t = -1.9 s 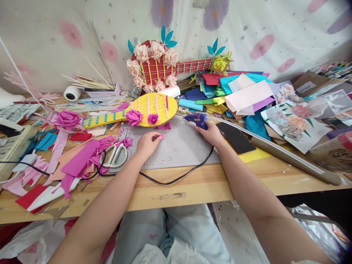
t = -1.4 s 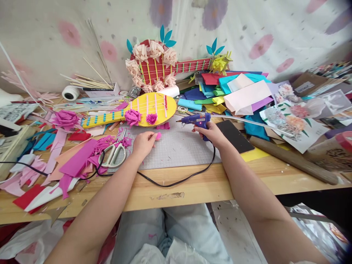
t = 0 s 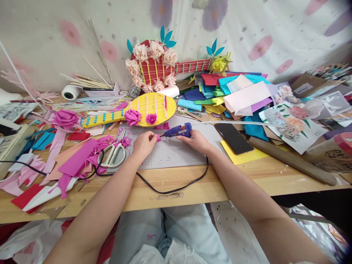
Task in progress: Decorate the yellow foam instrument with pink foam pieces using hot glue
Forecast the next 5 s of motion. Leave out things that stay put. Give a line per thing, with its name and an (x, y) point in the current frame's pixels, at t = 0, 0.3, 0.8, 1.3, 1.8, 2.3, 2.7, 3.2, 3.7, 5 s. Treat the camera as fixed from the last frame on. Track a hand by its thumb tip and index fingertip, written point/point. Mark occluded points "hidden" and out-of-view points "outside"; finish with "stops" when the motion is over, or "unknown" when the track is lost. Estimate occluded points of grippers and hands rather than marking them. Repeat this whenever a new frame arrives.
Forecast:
blue hot glue gun: (181, 131) (182, 130) (183, 130) (200, 120) (197, 120) stops
small pink foam petal: (158, 137) (159, 137) (159, 137) (158, 133) (154, 130) (154, 130) (150, 130) (146, 128) (144, 129) (149, 125)
left hand: (157, 135)/(156, 139) (157, 136)/(156, 140) (159, 136)/(158, 140) (159, 133)/(159, 137) (155, 129)/(152, 134) (154, 129)/(153, 134) (149, 129)/(148, 134) (148, 127)/(144, 133) (146, 127)/(142, 132) (148, 122)/(149, 128)
right hand: (176, 137)/(182, 139) (176, 136)/(183, 139) (177, 135)/(182, 138) (194, 124)/(197, 125) (198, 130)/(208, 132) (157, 132)/(161, 129) (148, 131)/(158, 127) (148, 128)/(157, 124) (150, 120)/(150, 112) (152, 121)/(156, 116)

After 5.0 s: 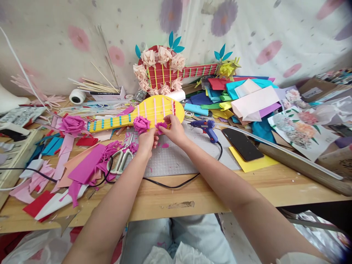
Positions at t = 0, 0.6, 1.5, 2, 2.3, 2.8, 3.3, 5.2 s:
small pink foam petal: (165, 146) (165, 146) (165, 146) (167, 146) (169, 144) (174, 146) (172, 145) (166, 140)
small pink foam petal: hidden hidden hidden hidden hidden (175, 145) (177, 144) (198, 146)
left hand: (157, 128)/(158, 133) (153, 130)/(158, 133) (158, 140)/(160, 140) (168, 146)/(165, 147) (171, 146)/(168, 142) (177, 151)/(172, 143) (170, 146)/(168, 141) (168, 139)/(165, 140)
right hand: (160, 127)/(164, 122) (163, 122)/(167, 121) (185, 137)/(185, 138) (192, 144)/(197, 147) (184, 144)/(186, 142) (176, 145)/(178, 139) (180, 144)/(181, 138) unknown

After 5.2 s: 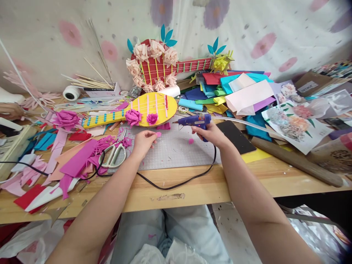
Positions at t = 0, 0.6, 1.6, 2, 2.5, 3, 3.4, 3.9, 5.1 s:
blue hot glue gun: hidden (184, 129) (183, 129) (184, 128) (206, 121) (202, 122) stops
small pink foam petal: (158, 135) (159, 135) (158, 135) (159, 135) (159, 134) (152, 131) (138, 122) (135, 122) hidden
left hand: (160, 134)/(157, 135) (160, 134)/(158, 135) (160, 134)/(158, 135) (161, 134)/(159, 135) (162, 134)/(158, 135) (156, 131)/(151, 133) (140, 124)/(136, 123) (137, 123)/(129, 121) unknown

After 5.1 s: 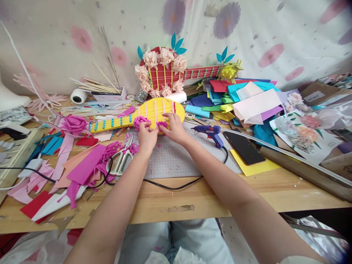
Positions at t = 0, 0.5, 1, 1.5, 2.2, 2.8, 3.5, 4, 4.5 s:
small pink foam petal: hidden hidden hidden hidden hidden (199, 149) (180, 145) (179, 146) (171, 142)
right hand: (160, 126)/(161, 116) (160, 127)/(161, 117) (160, 126)/(161, 117) (159, 126)/(161, 117) (172, 129)/(171, 123) (199, 150)/(198, 149) (179, 150)/(181, 142) (180, 147)/(182, 140) (213, 138)/(217, 135)

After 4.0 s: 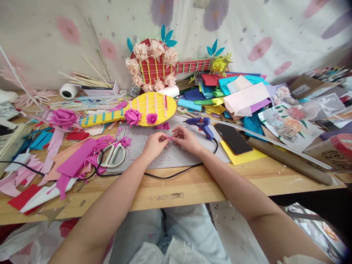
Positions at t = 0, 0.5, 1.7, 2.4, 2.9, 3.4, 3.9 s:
blue hot glue gun: (201, 123) (202, 123) (185, 131) (185, 131) (190, 130) (197, 121) (197, 120)
small pink foam petal: (170, 138) (162, 135) (161, 137) (161, 137) (161, 136) (161, 135) (166, 129)
left hand: (171, 140)/(169, 140) (164, 133)/(163, 136) (162, 136)/(162, 138) (162, 136)/(163, 137) (163, 135)/(162, 137) (162, 135)/(160, 135) (169, 130)/(163, 131)
right hand: (171, 139)/(173, 133) (203, 129)/(208, 128) (178, 137)/(182, 138) (178, 138)/(180, 138) (183, 136)/(185, 137) (190, 124)/(195, 126) (191, 138)/(200, 138)

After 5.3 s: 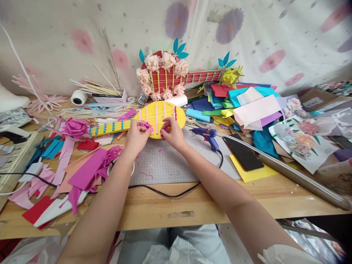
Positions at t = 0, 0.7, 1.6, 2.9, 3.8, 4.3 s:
left hand: (152, 131)/(144, 125) (155, 132)/(157, 124) (160, 132)/(158, 126) (162, 123)/(157, 128) (158, 118)/(155, 123) (162, 139)/(167, 134)
right hand: (164, 131)/(162, 123) (164, 132)/(163, 126) (165, 133)/(163, 126) (165, 132)/(163, 126) (169, 130)/(168, 124) (183, 135)/(181, 130)

